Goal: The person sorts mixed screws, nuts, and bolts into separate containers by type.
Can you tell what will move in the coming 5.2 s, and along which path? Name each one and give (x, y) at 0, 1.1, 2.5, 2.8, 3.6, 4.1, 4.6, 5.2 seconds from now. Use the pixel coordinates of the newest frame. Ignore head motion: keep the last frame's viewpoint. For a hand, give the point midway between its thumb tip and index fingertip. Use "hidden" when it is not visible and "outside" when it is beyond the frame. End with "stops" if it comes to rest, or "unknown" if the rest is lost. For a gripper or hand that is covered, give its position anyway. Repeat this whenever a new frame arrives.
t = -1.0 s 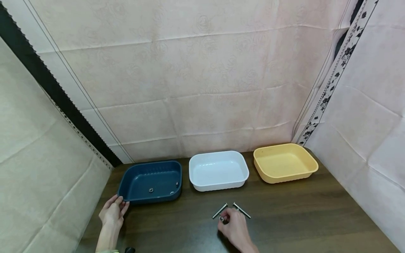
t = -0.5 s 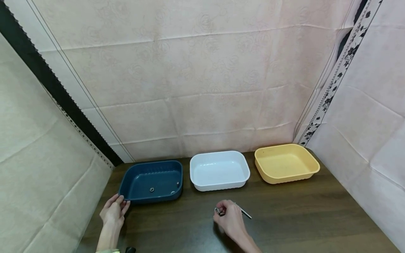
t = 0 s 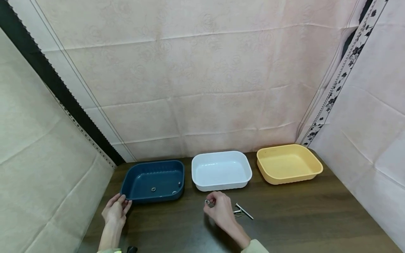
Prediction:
silver hex nut: (207, 202) (178, 185) (174, 193) stops
left hand: (121, 193) (121, 193) (121, 193) (121, 193) (120, 195) (127, 196) (173, 192) (192, 183)
right hand: (205, 202) (175, 185) (175, 181) (191, 183) (225, 195) (234, 196) (245, 198) (251, 211)

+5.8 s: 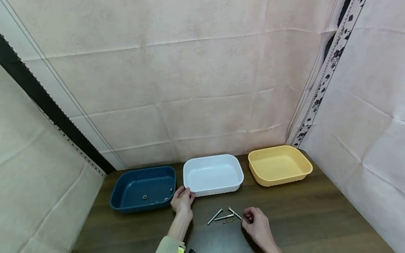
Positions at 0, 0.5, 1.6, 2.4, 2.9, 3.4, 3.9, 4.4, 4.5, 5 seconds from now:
long silver bolt: (235, 214) (237, 215) (238, 213) (233, 196) (225, 181) (220, 177) (217, 176) (217, 177) (216, 178) hidden
right hand: (242, 217) (240, 218) (241, 217) (238, 200) (230, 185) (225, 180) (222, 178) stops

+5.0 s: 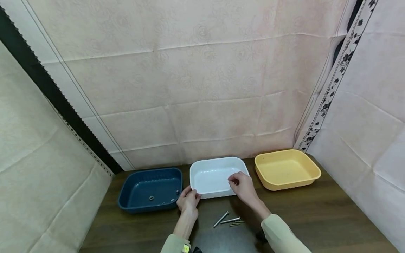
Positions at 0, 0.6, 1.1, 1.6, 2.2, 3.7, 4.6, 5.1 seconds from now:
long silver bolt: (230, 221) (230, 221) (230, 221) (230, 221) (229, 220) (232, 211) (232, 196) (228, 186)
right hand: (228, 182) (233, 201) (232, 213) (230, 217) (228, 219) (233, 212) (232, 197) (229, 187)

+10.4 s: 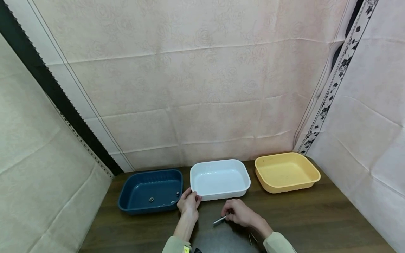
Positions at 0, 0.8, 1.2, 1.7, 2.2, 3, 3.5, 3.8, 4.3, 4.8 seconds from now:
long silver bolt: (220, 220) (221, 197) (219, 186) (220, 188) (228, 187) stops
left hand: (193, 190) (194, 190) (193, 190) (193, 190) (193, 190) (194, 196) (212, 212) (222, 216) (231, 218) (236, 221)
right hand: (224, 217) (225, 196) (223, 187) (224, 187) unknown

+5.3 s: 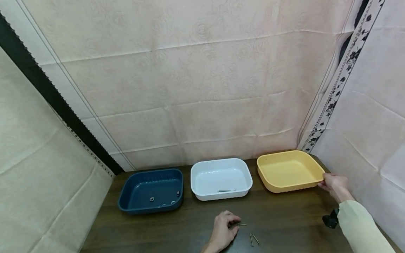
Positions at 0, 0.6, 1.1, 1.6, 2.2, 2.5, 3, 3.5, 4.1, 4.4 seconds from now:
small brass screw: (242, 224) (242, 226) (243, 225) (248, 210) (262, 193) (268, 189) (278, 182) (279, 182) (277, 177) (276, 175)
left hand: (239, 223) (241, 226) (241, 224) (245, 210) (258, 193) (264, 189) (274, 183) (276, 182) (275, 181) (272, 183)

